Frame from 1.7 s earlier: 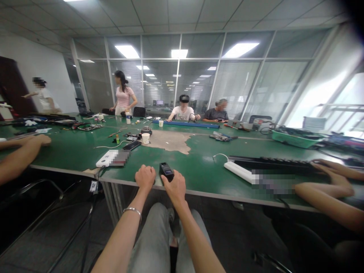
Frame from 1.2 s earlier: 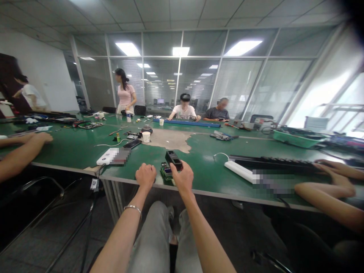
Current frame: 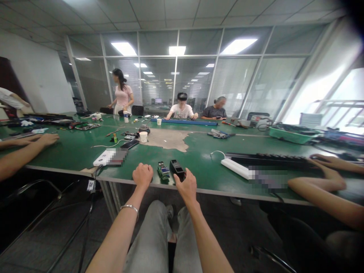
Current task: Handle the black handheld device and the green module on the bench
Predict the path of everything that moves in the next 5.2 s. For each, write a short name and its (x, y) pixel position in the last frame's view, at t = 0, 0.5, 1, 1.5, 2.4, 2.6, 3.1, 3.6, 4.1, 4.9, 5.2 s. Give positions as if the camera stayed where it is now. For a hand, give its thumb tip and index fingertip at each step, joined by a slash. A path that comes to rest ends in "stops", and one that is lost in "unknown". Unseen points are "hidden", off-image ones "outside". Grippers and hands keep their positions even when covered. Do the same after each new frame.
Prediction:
black handheld device casing: (177, 169) (177, 169) (166, 162) (162, 164) (162, 170) (162, 171) (163, 170) (163, 163) (176, 162) (176, 168) (176, 169)
right hand: (177, 175)/(187, 168) (177, 172)/(182, 170) (166, 165)/(170, 163) (161, 166)/(166, 166) (159, 174)/(169, 167) (159, 175)/(168, 168) (161, 173)/(167, 168) (161, 166)/(166, 163) (176, 165)/(179, 162) (174, 173)/(181, 167) (176, 173)/(184, 167)

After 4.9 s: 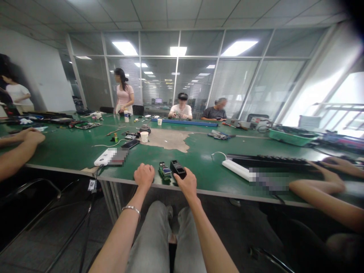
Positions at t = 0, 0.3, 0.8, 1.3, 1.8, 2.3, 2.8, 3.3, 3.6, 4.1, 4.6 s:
black handheld device casing: (178, 169) (179, 170) (177, 165) (167, 164) (165, 169) (165, 170) (165, 169) (177, 152) (184, 161) (182, 170) (183, 171)
right hand: (177, 173)/(183, 168) (178, 174)/(187, 167) (178, 167)/(181, 165) (167, 165)/(172, 164) (165, 172)/(170, 169) (164, 173)/(172, 167) (165, 171)/(170, 170) (180, 154)/(183, 152) (186, 162)/(191, 161) (184, 172)/(188, 169) (182, 173)/(193, 167)

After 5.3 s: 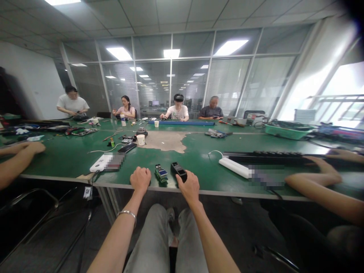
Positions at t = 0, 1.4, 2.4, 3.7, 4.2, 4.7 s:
black handheld device casing: (179, 172) (159, 168) (160, 173) (177, 165) (178, 171) (178, 171)
right hand: (179, 175)/(185, 172) (158, 169)/(164, 169) (170, 173)/(169, 174) (178, 165)/(182, 163) (179, 173)/(184, 168) (178, 175)/(187, 167)

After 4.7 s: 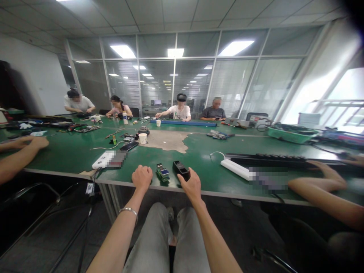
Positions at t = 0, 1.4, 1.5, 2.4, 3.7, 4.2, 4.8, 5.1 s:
black handheld device casing: (181, 171) (162, 167) (162, 169) (163, 172) (181, 170) stops
right hand: (180, 174)/(189, 167) (161, 170)/(166, 168) (162, 172)/(166, 170) (162, 177)/(171, 169) (182, 173)/(186, 168) stops

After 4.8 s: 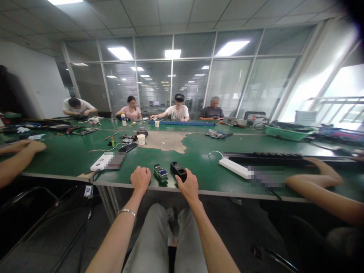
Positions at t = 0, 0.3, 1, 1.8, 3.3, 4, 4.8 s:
black handheld device casing: (179, 171) (178, 171) (160, 166) (159, 173) (180, 171) (180, 172) (163, 164)
right hand: (178, 176)/(186, 169) (179, 174)/(184, 170) (160, 169)/(165, 164) (159, 178)/(167, 168) (180, 173)/(185, 169) (178, 176)/(188, 169) (163, 169)/(168, 164)

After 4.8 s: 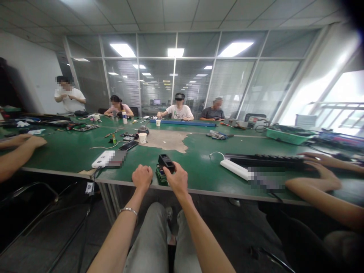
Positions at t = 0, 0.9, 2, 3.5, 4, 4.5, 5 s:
black handheld device casing: (167, 163) (161, 171) (178, 170) (160, 166) (159, 170) (159, 171) (169, 159)
right hand: (167, 168)/(171, 163) (159, 177)/(167, 170) (177, 173)/(184, 168) (159, 168)/(164, 168) (159, 172)/(164, 169) (158, 175)/(164, 172) (167, 163)/(172, 158)

